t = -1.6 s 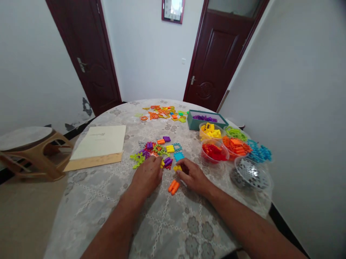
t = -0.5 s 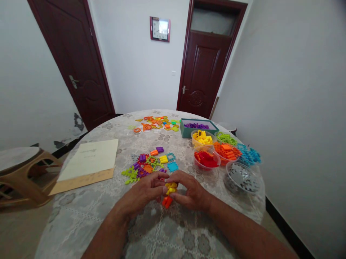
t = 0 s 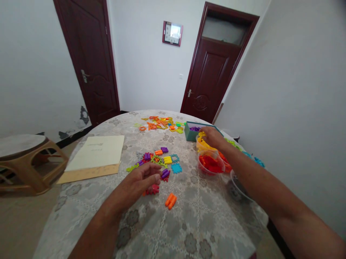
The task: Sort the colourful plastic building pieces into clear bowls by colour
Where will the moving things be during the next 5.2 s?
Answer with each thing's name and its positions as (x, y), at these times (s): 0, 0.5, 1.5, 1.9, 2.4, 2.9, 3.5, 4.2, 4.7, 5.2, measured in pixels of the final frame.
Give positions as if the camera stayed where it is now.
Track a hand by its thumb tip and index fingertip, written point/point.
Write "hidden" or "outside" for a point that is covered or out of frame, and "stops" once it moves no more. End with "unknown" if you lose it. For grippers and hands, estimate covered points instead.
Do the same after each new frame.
orange ridged block: (171, 201) (171, 201) (199, 172) (229, 151) hidden hidden hidden hidden hidden hidden
red square tile: (153, 189) (153, 189) (153, 189) (153, 189) (153, 189) (159, 187) (159, 190) (162, 185) (161, 185) (159, 187)
orange lattice triangle: hidden (147, 187) (147, 187) (147, 187) (147, 187) (147, 187) (149, 184) (148, 181) (156, 181) (155, 184)
left hand: (163, 176)/(163, 171) (139, 167)/(137, 162) (144, 192)/(147, 181) (145, 192)/(147, 183) (145, 191)/(147, 178) (148, 194)/(150, 186) (147, 194)/(148, 183) (148, 181)/(153, 178) (152, 183)/(154, 178) (157, 181)/(154, 186)
right hand: (203, 137)/(199, 133) (196, 150)/(192, 147) (198, 175)/(194, 174) (228, 153)/(225, 150) (225, 153)/(220, 151) (161, 195)/(156, 184) (160, 197)/(162, 186) (164, 194)/(161, 180) (161, 196)/(160, 180) (160, 197)/(159, 183)

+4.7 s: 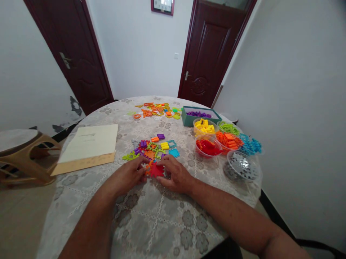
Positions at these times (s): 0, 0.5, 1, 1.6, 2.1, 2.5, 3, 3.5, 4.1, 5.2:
red square tile: (157, 170) (155, 173) (149, 179) (147, 179) (138, 173) (146, 164) (160, 163) (168, 156) hidden hidden
red lattice piece: hidden hidden (160, 164) (164, 163) (163, 173) (164, 173) (165, 164) (172, 155) hidden hidden
orange lattice triangle: (148, 168) (145, 172) (141, 177) (141, 177) (141, 177) (141, 177) (141, 177) (141, 177) (141, 177) (145, 183)
orange square tile: (150, 154) (150, 154) (150, 154) (150, 154) (150, 154) (150, 154) (150, 154) (150, 154) (150, 154) (163, 168)
purple ridged block: hidden hidden (163, 159) (172, 153) stops
left hand: (147, 169)/(150, 164) (152, 167)/(149, 172) (148, 174)/(146, 176) (147, 174)/(144, 176) (139, 168)/(138, 170) (145, 166)/(147, 163) (161, 168)/(163, 162) (161, 162)/(160, 159) (125, 159)/(124, 153) (152, 167)/(153, 168)
right hand: (157, 181)/(155, 166) (156, 182)/(154, 169) (166, 164)/(162, 155) (168, 163)/(166, 157) (164, 178)/(166, 170) (164, 176)/(164, 174) (163, 168)/(163, 160) (173, 158)/(173, 155) (213, 140)/(208, 135) (167, 171)/(161, 164)

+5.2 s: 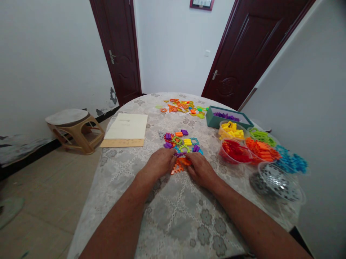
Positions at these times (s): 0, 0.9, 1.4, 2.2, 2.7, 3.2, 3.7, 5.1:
orange lattice triangle: (177, 168) (183, 166) (212, 158) (263, 145) hidden hidden hidden hidden
orange square tile: (185, 161) (182, 163) (204, 159) (262, 145) hidden hidden hidden hidden
green lattice triangle: (161, 145) (161, 145) (161, 145) (161, 145) (161, 145) (175, 163) (177, 160) (165, 143)
green lattice triangle: hidden (161, 171) (161, 171) (161, 171) (161, 171) (161, 171) (160, 172) (165, 147)
purple lattice triangle: hidden (170, 151) (169, 150) (167, 152) (163, 156) (157, 156) stops
left hand: (177, 157)/(176, 158) (156, 149)/(154, 152) (159, 151)/(156, 150) (158, 152)/(157, 152) (162, 156)/(163, 156) (159, 155)/(161, 151) (159, 173)/(159, 163) (166, 143)/(166, 136)
right hand: (189, 164)/(184, 157) (178, 171)/(177, 152) (206, 164)/(201, 154) (265, 145)/(259, 142) (183, 176)/(179, 164) (175, 170)/(173, 160) (177, 166)/(177, 157) (185, 157)/(182, 153)

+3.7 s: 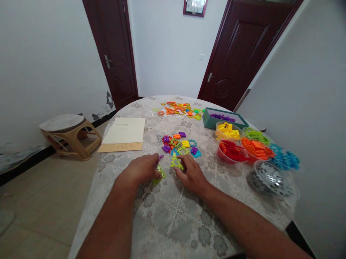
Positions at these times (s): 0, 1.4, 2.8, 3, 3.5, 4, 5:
green lattice triangle: (176, 163) (163, 146) (159, 142) (159, 142) (160, 143) (160, 144) (176, 148)
green lattice triangle: (159, 175) (164, 150) (159, 146) (158, 146) (159, 147) (159, 147) (175, 153)
green square frame: (184, 151) (183, 152) (162, 143) (162, 144) (163, 145) (163, 145) (177, 147)
green lattice piece: (175, 142) (175, 142) (174, 143) (175, 143) (175, 143) (177, 144) (179, 148)
left hand: (158, 176)/(158, 166) (165, 146)/(164, 139) (160, 141)/(157, 136) (158, 140)/(155, 136) (160, 141)/(156, 136) (160, 141)/(157, 137) (180, 150)/(179, 140)
right hand: (176, 169)/(176, 159) (184, 159)/(181, 155) (179, 148)/(178, 145) (181, 147)/(179, 145) (178, 147)/(179, 146) (178, 147)/(179, 143) (173, 151)/(172, 145)

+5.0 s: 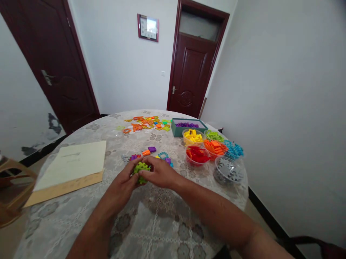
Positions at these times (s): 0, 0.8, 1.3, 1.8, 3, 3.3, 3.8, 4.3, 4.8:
green lattice triangle: (142, 170) (211, 135) (210, 134) hidden hidden hidden hidden hidden hidden
green lattice triangle: (142, 176) (213, 137) (211, 136) hidden hidden hidden hidden hidden hidden
green square frame: (144, 168) (211, 134) (210, 133) hidden hidden hidden hidden hidden hidden
green lattice piece: (146, 168) (210, 134) (209, 132) hidden hidden hidden hidden hidden hidden
purple lattice triangle: (122, 190) (122, 190) (122, 190) (122, 190) (149, 180) (151, 183) (179, 148) (185, 125) hidden
purple ridged block: hidden (168, 163) (168, 163) (168, 163) (155, 174) (156, 174) (180, 143) hidden hidden
purple ridged block: hidden (135, 170) (135, 170) (135, 170) hidden hidden (137, 171) (135, 174) (125, 173)
left hand: (145, 171)/(146, 160) (135, 163)/(132, 159) (114, 162)/(110, 159) (110, 188)/(107, 178) (148, 179)/(147, 177) (152, 179)/(151, 180) (136, 178)/(139, 166) (133, 179)/(136, 170) (126, 175)/(127, 165)
right hand: (140, 174)/(138, 167) (211, 131)/(213, 133) (214, 133)/(211, 131) unknown

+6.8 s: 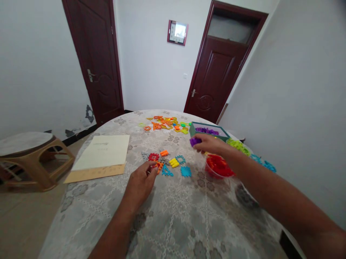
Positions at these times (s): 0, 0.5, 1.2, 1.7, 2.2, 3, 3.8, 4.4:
yellow ridged block: (174, 163) (174, 163) (174, 163) (180, 160) (223, 138) hidden hidden hidden
left hand: (157, 167)/(158, 164) (156, 173)/(157, 170) (155, 176)/(157, 168) (159, 177)/(159, 171) (159, 174)/(158, 168) (161, 176)/(157, 165) (162, 173)/(157, 161) (154, 165)/(152, 167)

